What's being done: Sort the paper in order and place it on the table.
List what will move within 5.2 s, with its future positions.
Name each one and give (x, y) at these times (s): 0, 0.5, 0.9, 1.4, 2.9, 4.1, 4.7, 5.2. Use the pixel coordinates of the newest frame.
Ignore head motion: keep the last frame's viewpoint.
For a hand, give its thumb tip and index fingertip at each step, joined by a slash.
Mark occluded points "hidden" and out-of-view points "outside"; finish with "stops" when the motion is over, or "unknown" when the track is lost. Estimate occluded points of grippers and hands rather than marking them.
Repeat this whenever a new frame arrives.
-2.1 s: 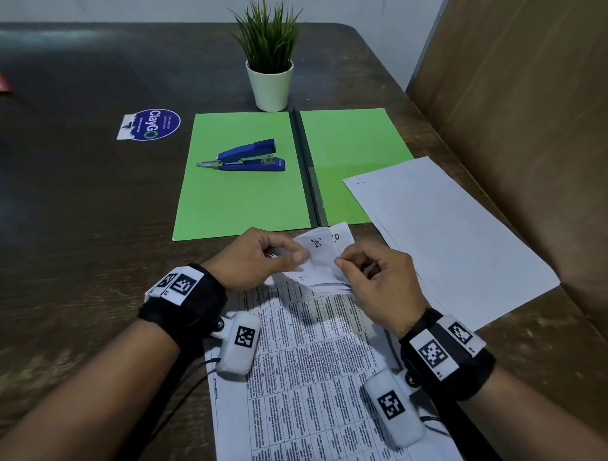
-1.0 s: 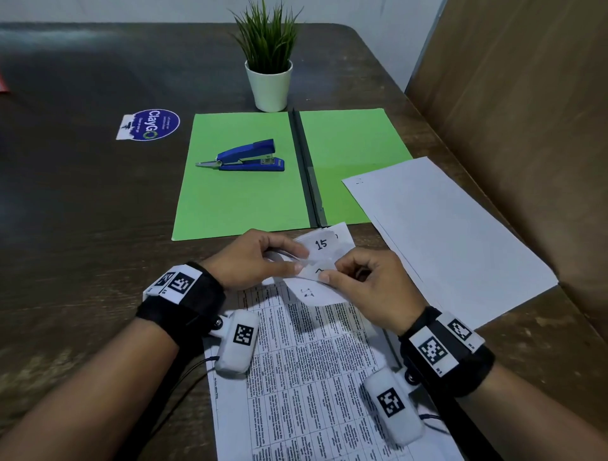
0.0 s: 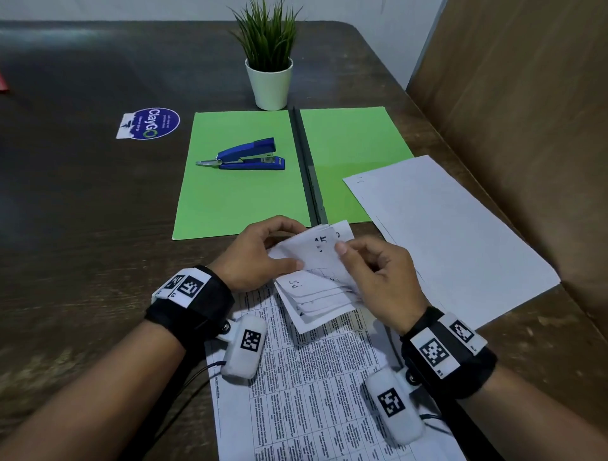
left hand: (301, 267)/(304, 235) (301, 269)/(293, 239) (301, 266)/(303, 256) (303, 273)/(306, 247) (306, 272)/(309, 262) (293, 273)/(304, 266) (297, 271)/(306, 263) (299, 271)/(309, 260)
right hand: (340, 245)/(337, 254) (333, 261)/(343, 271) (335, 258)/(332, 257) (327, 266)/(324, 269) (343, 259)/(335, 259) (331, 264)/(342, 262) (339, 263)/(335, 261) (336, 265)/(341, 275)

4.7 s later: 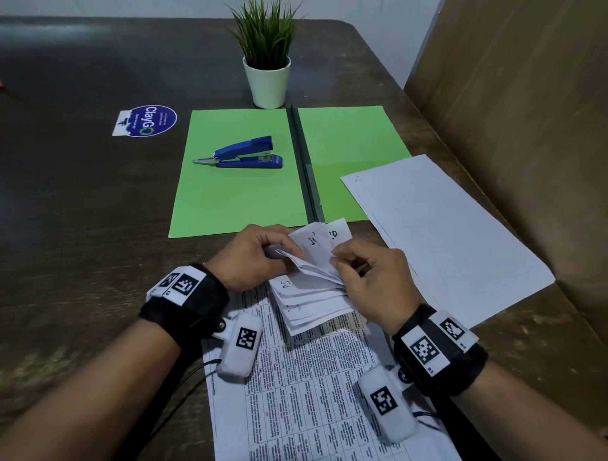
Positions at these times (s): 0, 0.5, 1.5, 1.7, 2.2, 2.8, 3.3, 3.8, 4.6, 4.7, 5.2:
left hand: (294, 269)/(303, 261) (296, 269)/(306, 258) (301, 269)/(308, 259) (305, 263)/(310, 256) (303, 265)/(314, 249) (300, 267)/(307, 249) (302, 274)/(308, 265) (301, 274)/(309, 264) (300, 264)/(305, 257) (298, 264)/(305, 259) (301, 265)/(297, 253)
right hand: (335, 262)/(331, 259) (333, 263)/(338, 274) (336, 260)/(332, 260) (342, 254)/(338, 256) (334, 254)/(333, 274) (328, 263)/(330, 271) (327, 264)/(340, 265) (333, 264)/(328, 262) (343, 258)/(335, 260) stops

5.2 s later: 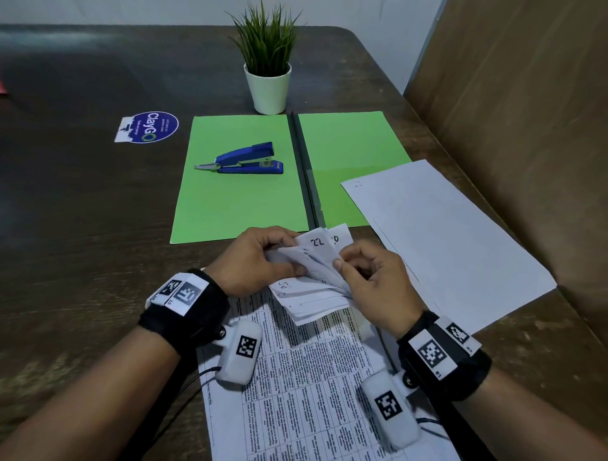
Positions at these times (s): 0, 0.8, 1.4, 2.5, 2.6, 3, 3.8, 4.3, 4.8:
left hand: (302, 271)/(298, 258) (293, 280)/(303, 271) (299, 274)/(305, 265) (303, 269)/(301, 237) (302, 271)/(301, 252) (296, 273)/(298, 253) (299, 271)/(297, 243) (295, 277)/(303, 267) (296, 275)/(294, 261)
right hand: (335, 262)/(337, 265) (324, 272)/(340, 279) (338, 257)/(346, 265) (336, 259)/(330, 262) (333, 261)/(329, 263) (328, 260)/(321, 274) (325, 266)/(323, 271) (329, 266)/(336, 272) (328, 270)/(323, 267)

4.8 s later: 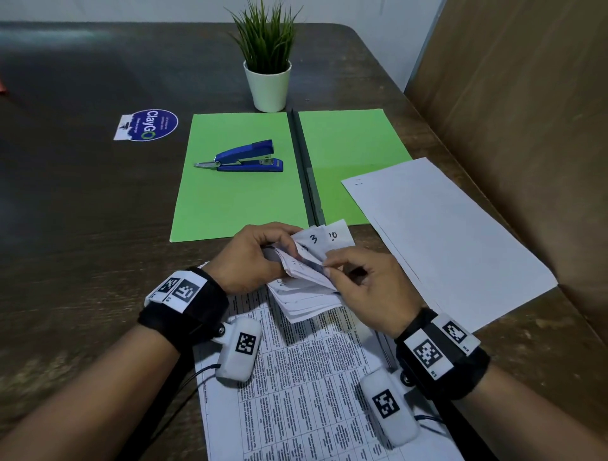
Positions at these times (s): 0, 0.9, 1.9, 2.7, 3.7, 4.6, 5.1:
paper sheet numbered 3: (318, 350) (315, 348) (315, 342) (348, 338) (454, 249) (462, 236) (462, 236)
right hand: (328, 268)/(323, 265) (314, 253)/(324, 266) (347, 233)/(352, 242) (392, 273)/(406, 296) (410, 193)/(420, 198) (340, 226)/(351, 242) (332, 268)/(329, 253)

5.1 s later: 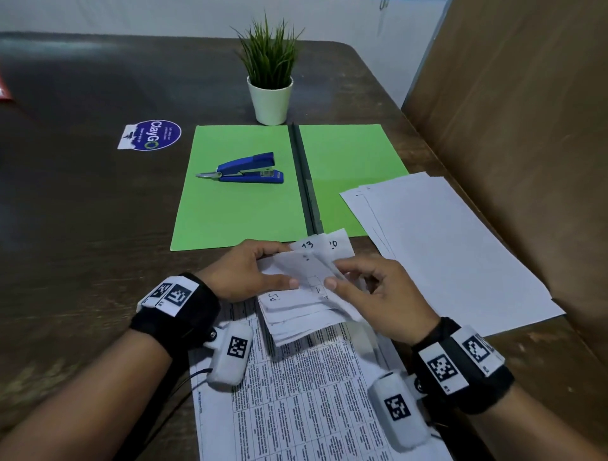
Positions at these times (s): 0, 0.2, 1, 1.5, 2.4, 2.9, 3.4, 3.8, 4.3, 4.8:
paper sheet numbered 4: hidden hidden hidden hidden (307, 356) (309, 356) (324, 343) (346, 351) (450, 242) (503, 205)
left hand: (299, 280)/(301, 263) (285, 237)/(302, 264) (295, 275)/(300, 262) (296, 274)/(303, 266) (287, 264)/(293, 245) (294, 266)/(301, 271) (297, 270)/(296, 271) (292, 269)/(296, 270) (296, 272)/(294, 270) (299, 272)/(298, 269)
right hand: (330, 280)/(327, 265) (325, 282)/(318, 270) (326, 280)/(323, 263) (320, 297)/(316, 280) (316, 264)/(337, 280) (322, 258)/(335, 277) (355, 254)/(377, 278) (376, 290)/(383, 301) (515, 176)/(517, 189) (488, 136)/(502, 152)

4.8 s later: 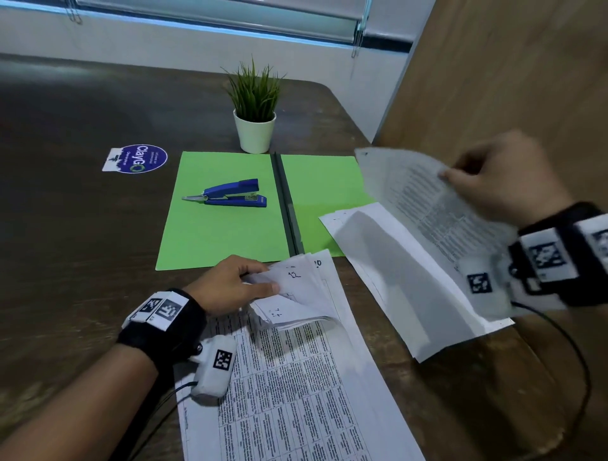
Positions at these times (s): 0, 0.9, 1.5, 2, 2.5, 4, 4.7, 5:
paper sheet numbered 4: (451, 228) (409, 267) (409, 267) (409, 267) (409, 267) (409, 267) (409, 267) hidden
paper sheet numbered 5: hidden hidden (294, 371) (293, 368) (296, 367) (376, 294) (414, 265) (414, 270)
left hand: (283, 288)/(281, 286) (279, 269)/(276, 290) (279, 288)/(282, 281) (275, 280)/(273, 275) (277, 282)/(279, 279) (271, 278)/(270, 280) stops
right hand: (439, 173)/(450, 185) (300, 314)/(299, 299) (319, 280)/(324, 274) (299, 274)/(313, 289) (309, 268)/(304, 269) (411, 233)/(414, 246) (356, 239)/(357, 240) (351, 260)/(354, 254)

